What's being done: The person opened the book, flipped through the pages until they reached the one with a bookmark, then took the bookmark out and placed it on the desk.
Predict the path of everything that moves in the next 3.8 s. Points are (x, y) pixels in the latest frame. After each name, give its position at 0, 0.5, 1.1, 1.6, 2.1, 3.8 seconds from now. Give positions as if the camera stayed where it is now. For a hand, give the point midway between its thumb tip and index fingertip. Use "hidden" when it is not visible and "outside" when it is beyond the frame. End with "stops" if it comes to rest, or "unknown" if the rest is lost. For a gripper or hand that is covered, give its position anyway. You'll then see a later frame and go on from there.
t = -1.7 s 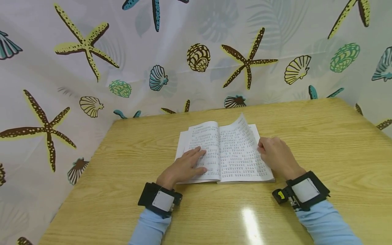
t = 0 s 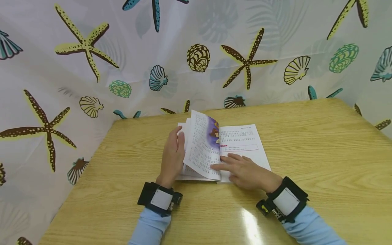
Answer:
left hand: (187, 131) (205, 152) unknown
right hand: (221, 168) (220, 168) (234, 160) (254, 150) (258, 149) (216, 170)

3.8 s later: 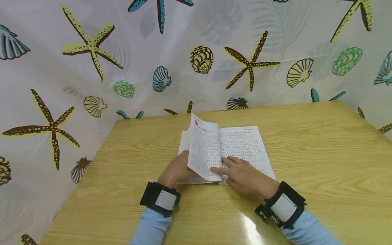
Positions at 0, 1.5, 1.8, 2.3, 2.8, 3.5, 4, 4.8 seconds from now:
right hand: (219, 171) (254, 154) (257, 153) (259, 151) (261, 150) (262, 147) (239, 149) (220, 173)

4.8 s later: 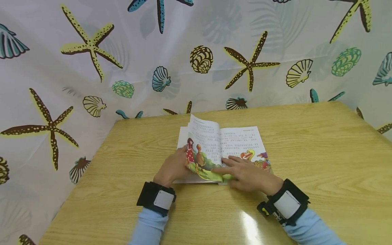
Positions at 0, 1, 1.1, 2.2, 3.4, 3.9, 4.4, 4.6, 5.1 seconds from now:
right hand: (219, 173) (222, 170) (224, 169) (256, 160) (260, 145) (218, 170) stops

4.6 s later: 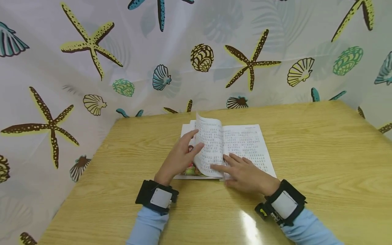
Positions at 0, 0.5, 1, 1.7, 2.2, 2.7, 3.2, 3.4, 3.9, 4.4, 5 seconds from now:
left hand: (203, 137) (210, 164) unknown
right hand: (217, 171) (219, 171) (243, 157) (258, 151) (260, 148) (263, 146) (236, 151) (224, 167) (219, 172) (220, 171) (235, 161)

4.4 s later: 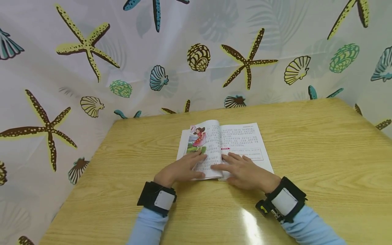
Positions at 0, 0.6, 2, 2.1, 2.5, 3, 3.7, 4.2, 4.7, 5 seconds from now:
right hand: (218, 171) (232, 160) (258, 145) (254, 145) (225, 155) (218, 169) (220, 168) (231, 162) (258, 151) (258, 151)

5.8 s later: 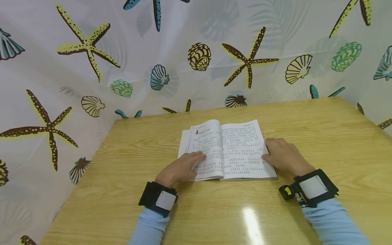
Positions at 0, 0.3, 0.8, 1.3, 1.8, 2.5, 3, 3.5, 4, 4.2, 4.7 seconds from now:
right hand: (261, 152) (262, 149) (257, 144) (223, 165) (220, 171) (221, 170) (227, 162) (255, 153) (260, 155) (260, 157) (262, 145)

